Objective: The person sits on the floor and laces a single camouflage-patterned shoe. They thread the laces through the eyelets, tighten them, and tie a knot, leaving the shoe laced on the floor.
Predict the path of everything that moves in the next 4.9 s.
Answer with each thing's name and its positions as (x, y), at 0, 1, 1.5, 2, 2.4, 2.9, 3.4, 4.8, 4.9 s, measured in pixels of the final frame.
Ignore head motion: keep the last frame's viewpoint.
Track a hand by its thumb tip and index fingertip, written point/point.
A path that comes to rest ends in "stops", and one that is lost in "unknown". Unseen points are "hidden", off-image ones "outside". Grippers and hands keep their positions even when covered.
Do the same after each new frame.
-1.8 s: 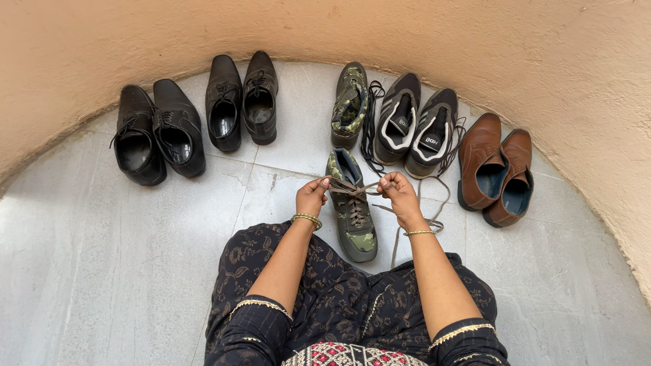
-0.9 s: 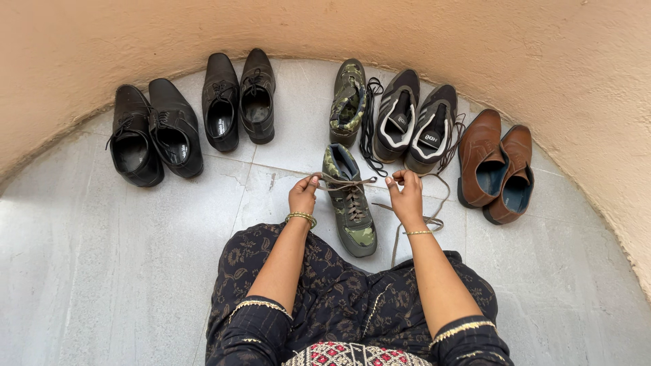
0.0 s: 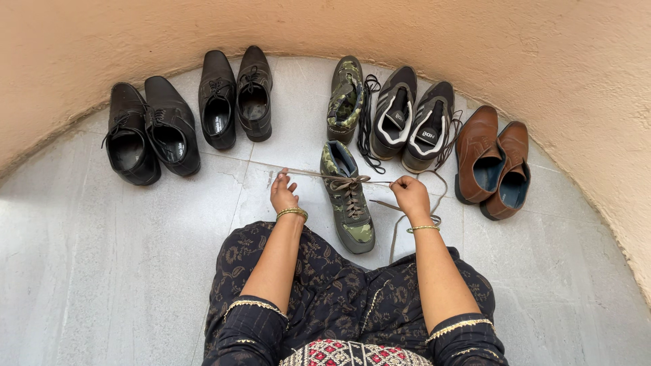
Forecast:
left hand: (285, 174)/(287, 171) (342, 178)/(340, 190) (349, 182)/(347, 190) (340, 182)/(338, 190) (334, 183)/(330, 189) (355, 194)/(345, 191) (342, 194)/(342, 203) (337, 190)/(333, 191) (337, 189)/(332, 191)
right hand: (392, 185)/(395, 187) (376, 179)/(370, 182) (365, 183)/(367, 185) (372, 179)/(374, 181) (371, 186)/(372, 186) (364, 189)/(369, 185) (377, 181)/(382, 181) (383, 185)/(384, 184) (381, 186)/(383, 185)

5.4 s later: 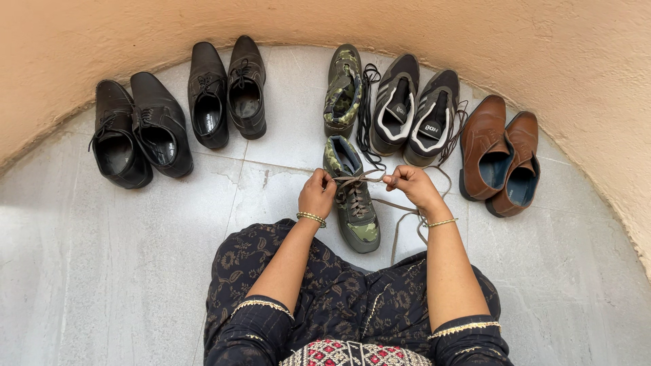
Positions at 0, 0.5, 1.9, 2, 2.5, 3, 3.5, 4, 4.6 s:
left hand: (332, 181)/(329, 182) (328, 179)/(324, 182) (353, 188)/(341, 182) (353, 185)/(340, 176) (356, 188)/(348, 178) (352, 186)/(347, 183) (352, 186)/(346, 189) (351, 180)/(350, 178) (354, 181)/(349, 181)
right hand: (384, 177)/(391, 185) (424, 157)/(423, 169) (372, 169)/(371, 173) (373, 170)/(372, 173) (361, 185)/(365, 183) (379, 176)/(375, 180) (366, 173)/(371, 175) (366, 174)/(368, 177) (363, 175)/(365, 178)

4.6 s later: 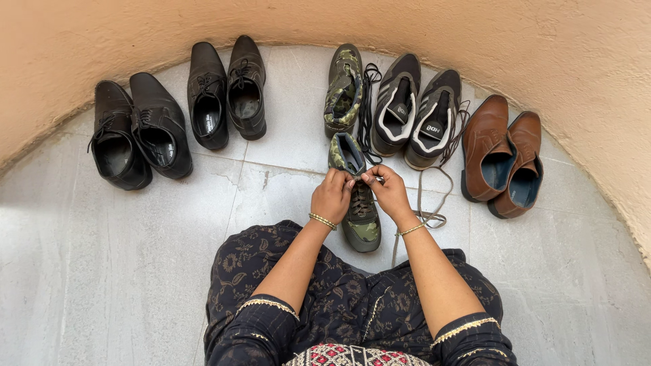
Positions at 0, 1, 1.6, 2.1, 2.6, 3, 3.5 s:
camouflage sneaker: (357, 195) (353, 197) (346, 193) (343, 189) (341, 186) (340, 184) (335, 184)
brown shoelace: (359, 182) (359, 184) (343, 186) (343, 188) (334, 181) stops
left hand: (353, 181)/(348, 181) (348, 185)/(344, 182) (340, 199)/(326, 181) (335, 180)/(329, 193) (312, 164)/(307, 180) (309, 163)/(307, 179) (327, 187)/(325, 193)
right hand: (363, 175)/(365, 178) (373, 160)/(371, 168) (385, 153)/(388, 155) (367, 182)/(373, 156) (362, 174)/(373, 157) (362, 174)/(372, 156) (366, 160)/(371, 146)

